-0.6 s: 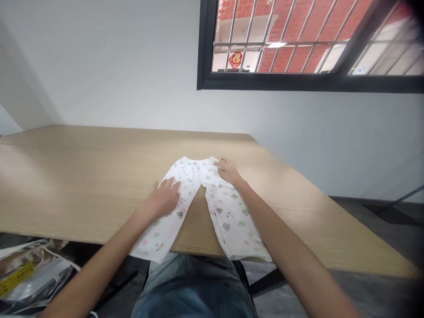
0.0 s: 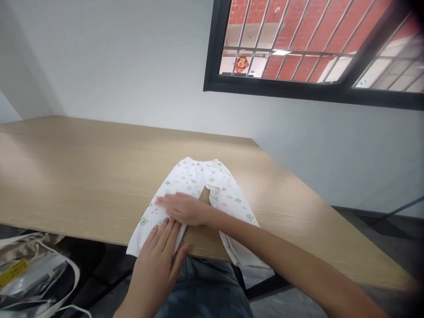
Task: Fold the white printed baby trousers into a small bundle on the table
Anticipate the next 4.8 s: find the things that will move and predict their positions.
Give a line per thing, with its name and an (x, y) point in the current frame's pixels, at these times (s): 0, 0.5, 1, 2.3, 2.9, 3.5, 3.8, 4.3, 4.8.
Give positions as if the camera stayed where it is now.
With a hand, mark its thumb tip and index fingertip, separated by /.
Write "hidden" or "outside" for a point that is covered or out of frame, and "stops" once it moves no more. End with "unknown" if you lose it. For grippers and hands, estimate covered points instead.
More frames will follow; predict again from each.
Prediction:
white printed baby trousers: (200, 187) (195, 191) (204, 189) (170, 209) (207, 215) (203, 215) (206, 216) stops
left hand: (186, 246)/(183, 222) (182, 245)/(182, 221) (293, 290)/(261, 232) (135, 235)/(137, 218) (203, 253)/(207, 245) (217, 289)/(218, 254) (177, 266)/(200, 249) (194, 249)/(204, 245) unknown
right hand: (166, 209)/(154, 204) (184, 166)/(181, 164) (224, 200)/(216, 187) unknown

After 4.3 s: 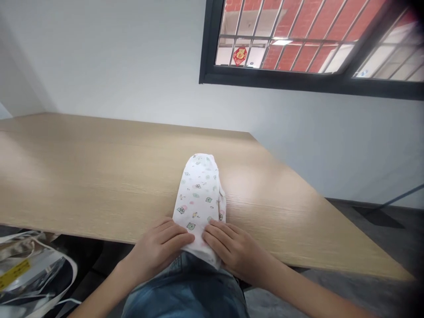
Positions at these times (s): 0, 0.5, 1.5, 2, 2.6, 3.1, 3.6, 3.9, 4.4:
white printed baby trousers: (199, 205) (199, 208) (199, 213) (198, 218) (201, 215) (204, 209) (201, 210) (203, 209) (198, 217)

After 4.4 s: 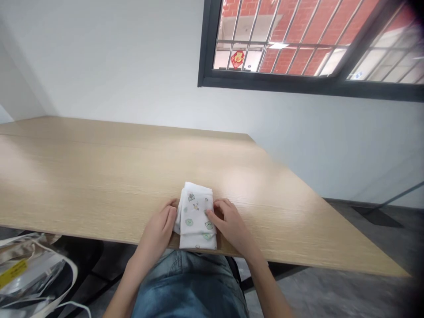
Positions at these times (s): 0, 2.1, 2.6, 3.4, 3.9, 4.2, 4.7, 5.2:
white printed baby trousers: (197, 216) (356, 268) (211, 211) (203, 184) (203, 182) (198, 189) (199, 186) (204, 184)
left hand: (175, 207)/(182, 212) (289, 203)/(323, 175) unknown

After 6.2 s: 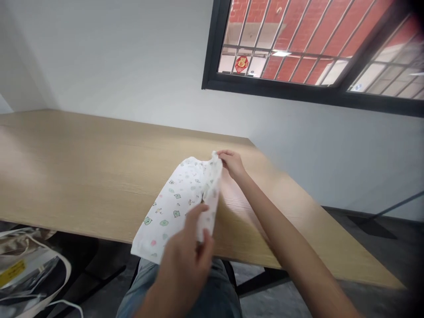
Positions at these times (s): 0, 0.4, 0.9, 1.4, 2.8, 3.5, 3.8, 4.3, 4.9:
white printed baby trousers: (184, 201) (174, 209) (209, 215) (210, 214) (203, 243) (202, 217) (203, 212) (199, 214) (206, 236)
left hand: (205, 232)/(208, 212) (146, 234)/(155, 228) (196, 239)/(199, 239) (212, 241)/(214, 217) (176, 244)/(182, 238) (205, 182)/(212, 179) (218, 193)/(224, 190) (205, 191)/(208, 191) (183, 236)/(185, 245)
right hand: (218, 157)/(216, 155) (183, 162)/(182, 164) (202, 169)/(199, 172) (198, 182)/(192, 178) unknown

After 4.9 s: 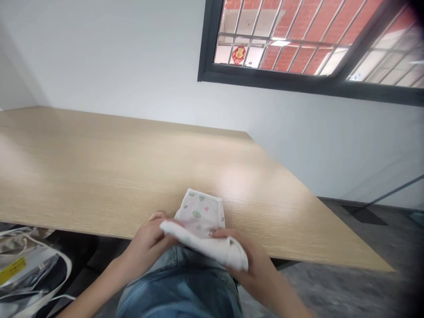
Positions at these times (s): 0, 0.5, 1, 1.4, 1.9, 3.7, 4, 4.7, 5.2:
white printed baby trousers: (202, 230) (205, 214) (201, 214) (202, 214) (190, 215) hidden hidden (232, 211) (195, 202)
left hand: (180, 230)/(182, 239) (196, 201)/(201, 183) (179, 194)/(179, 185) (190, 196)/(192, 202) (179, 219)/(180, 224) unknown
right hand: (223, 253)/(213, 237) (217, 207)/(210, 189) (240, 237)/(229, 235) (213, 239)/(206, 230) (203, 212)/(201, 213) unknown

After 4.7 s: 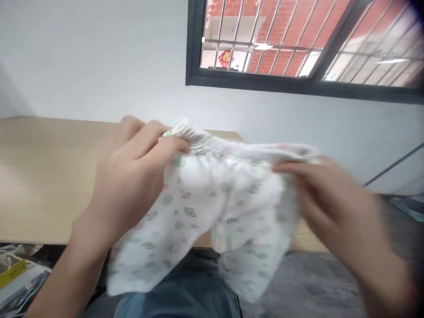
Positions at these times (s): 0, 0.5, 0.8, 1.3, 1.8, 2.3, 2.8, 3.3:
white printed baby trousers: (215, 208) (189, 203) (189, 185) (187, 186) (178, 187) (187, 185) stops
left hand: (162, 151)/(183, 154) (166, 184)/(166, 179) (176, 171)/(174, 164) (172, 193)/(175, 188) (169, 251)/(166, 227) (228, 222)/(225, 209) (253, 266)/(249, 244) (246, 249)/(246, 246)
right hand: (267, 178)/(248, 168) (207, 179)/(201, 171) (208, 166)/(203, 161) (176, 176)/(167, 175) (172, 164)/(167, 161) (204, 187)/(200, 176) (205, 163)/(205, 153) (206, 164)/(213, 168)

